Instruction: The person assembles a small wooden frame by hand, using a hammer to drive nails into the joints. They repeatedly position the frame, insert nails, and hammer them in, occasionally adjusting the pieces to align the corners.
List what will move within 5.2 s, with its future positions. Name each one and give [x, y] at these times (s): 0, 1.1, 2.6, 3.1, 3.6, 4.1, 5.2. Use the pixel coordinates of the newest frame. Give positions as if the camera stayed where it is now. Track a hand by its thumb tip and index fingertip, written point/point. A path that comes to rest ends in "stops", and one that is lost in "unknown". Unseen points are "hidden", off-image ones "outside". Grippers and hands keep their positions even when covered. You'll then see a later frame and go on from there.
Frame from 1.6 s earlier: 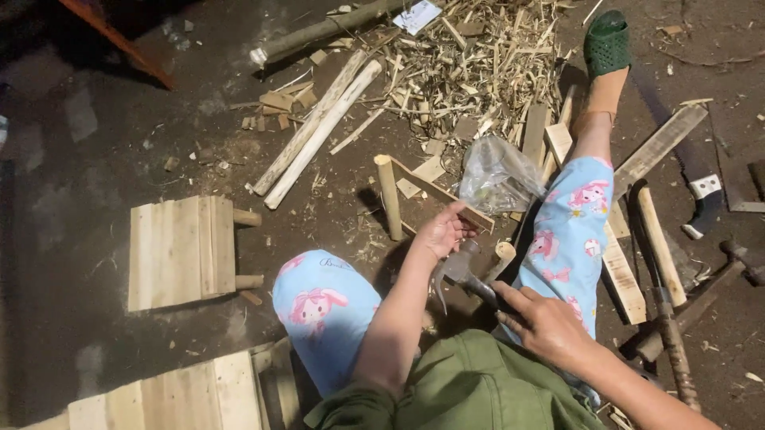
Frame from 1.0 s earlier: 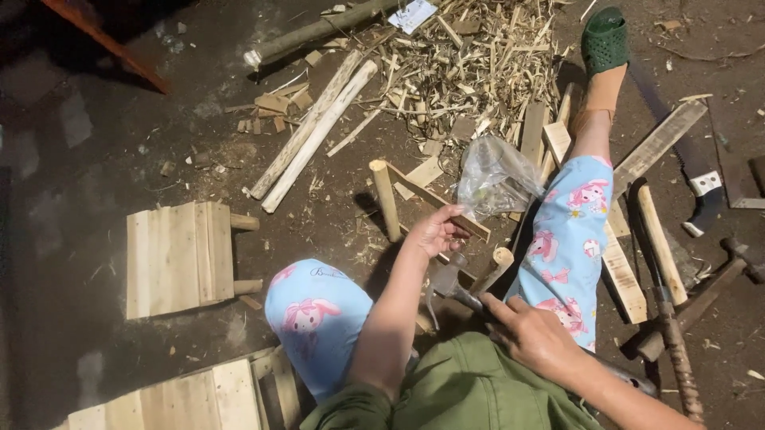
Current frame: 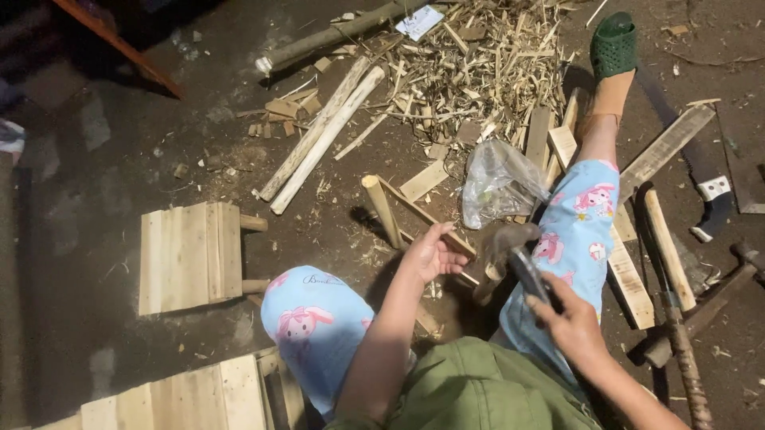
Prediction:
small wooden frame: [426, 232] [416, 256] [403, 256] [402, 253] [408, 258] [403, 263] [401, 270]
claw hammer with black handle: [531, 277] [498, 265] [476, 266] stops
left hand: [439, 222]/[453, 224] [428, 270]/[427, 277] [436, 281]/[435, 301] [434, 283]/[436, 300] [420, 289]/[435, 303] [428, 305]/[423, 317] [433, 313]/[428, 325]
right hand: [531, 305]/[538, 269] [490, 271]/[497, 254] [450, 303]/[446, 290] [447, 304]/[445, 290] [442, 300]/[440, 292] [438, 309]/[438, 305] [435, 305]/[433, 302]

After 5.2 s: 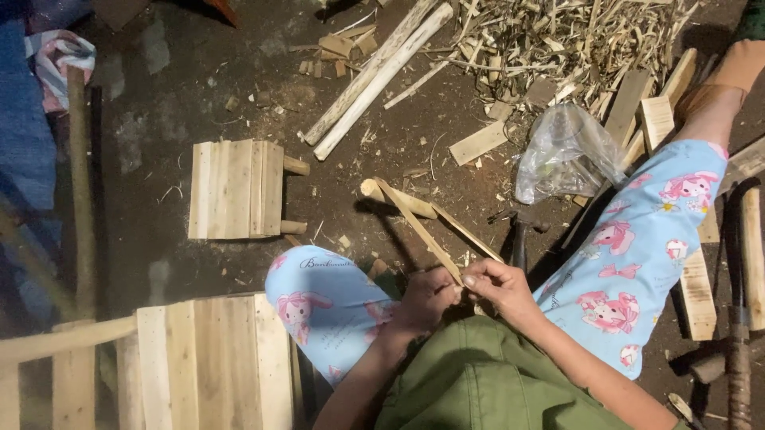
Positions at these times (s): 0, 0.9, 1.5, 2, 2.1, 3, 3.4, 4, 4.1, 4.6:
claw hammer with black handle: [519, 248] [519, 248] [519, 248] [519, 248] [519, 248] [527, 270] [521, 250] [492, 261] [489, 261] [494, 277]
left hand: [462, 289]/[454, 299] [462, 289]/[451, 303] [462, 286]/[450, 299] [452, 275]/[458, 290] [449, 261]/[457, 275] [409, 226]/[413, 235] [402, 224]/[409, 221] [411, 225]/[411, 214] stops
right hand: [465, 281]/[463, 277] [458, 286]/[462, 274] [462, 290]/[465, 280] [474, 296]/[467, 277] [475, 295]/[466, 280] [513, 259]/[530, 248] [546, 289]/[521, 241] [538, 290]/[503, 248] [534, 289]/[500, 250] [549, 306]/[508, 265]

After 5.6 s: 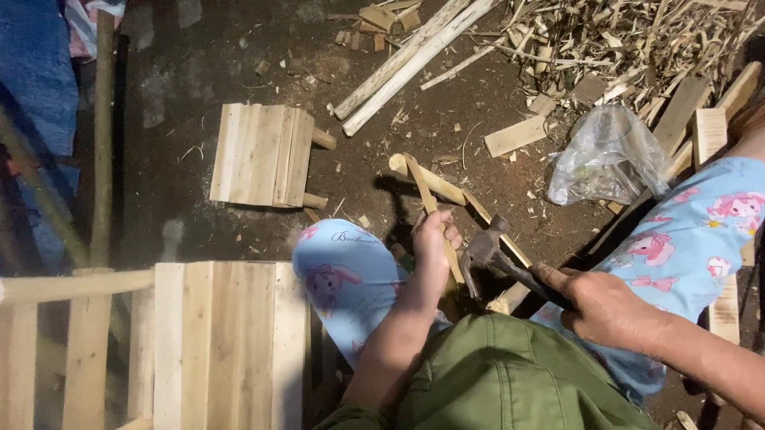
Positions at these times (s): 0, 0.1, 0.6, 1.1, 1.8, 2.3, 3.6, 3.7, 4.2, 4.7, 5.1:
small wooden frame: [460, 229] [460, 229] [470, 226] [490, 214] [486, 210] [482, 214] [498, 211] [498, 210] [509, 208] [489, 215] [484, 216]
claw hammer with black handle: [528, 278] [528, 278] [562, 262] [557, 289] [531, 280] [525, 286] [532, 249] [532, 248] [557, 233] [617, 240] [582, 243]
left hand: [444, 216]/[444, 212] [445, 218]/[443, 212] [449, 210]/[453, 206] [473, 196]/[478, 189] [472, 190]/[475, 186] [465, 189]/[468, 184] [480, 196]/[485, 189] [481, 197]/[484, 191] [493, 193]/[484, 190] [460, 205]/[461, 193] [450, 208]/[452, 205]
right hand: [578, 315]/[537, 265] [579, 309]/[539, 261] [563, 272]/[528, 251] [568, 321]/[541, 285] [545, 310]/[531, 255] [539, 327]/[532, 265] [579, 266]/[526, 239] [577, 261]/[523, 240] [594, 244]/[544, 233] [618, 257]/[610, 230] [576, 253]/[576, 239]

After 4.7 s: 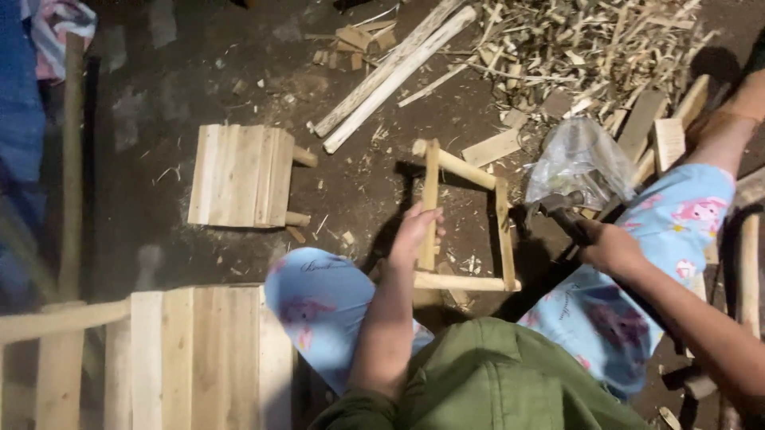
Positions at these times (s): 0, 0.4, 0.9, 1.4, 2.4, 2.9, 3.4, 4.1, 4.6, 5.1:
small wooden frame: [465, 220] [461, 221] [460, 220] [457, 223] [449, 230] [444, 229] [425, 201] [434, 193] stops
claw hammer with black handle: [586, 239] [555, 244] [562, 232] [563, 237] [559, 227] stops
left hand: [437, 211]/[438, 199] [428, 214]/[430, 211] [430, 209]/[434, 209] [420, 213]/[424, 215] [389, 234]/[390, 240] [387, 243]/[395, 253] [388, 239]/[392, 241] [415, 252]/[415, 254] [419, 253]/[417, 254] [422, 253]/[418, 255]
right hand: [588, 256]/[579, 230] [550, 253]/[549, 239] [555, 242]/[569, 232] [553, 241]/[573, 229] [512, 261]/[522, 252] [488, 275]/[497, 261] [483, 219]/[485, 211] [480, 214]/[503, 199] [432, 259]/[429, 237] [437, 261]/[429, 244]

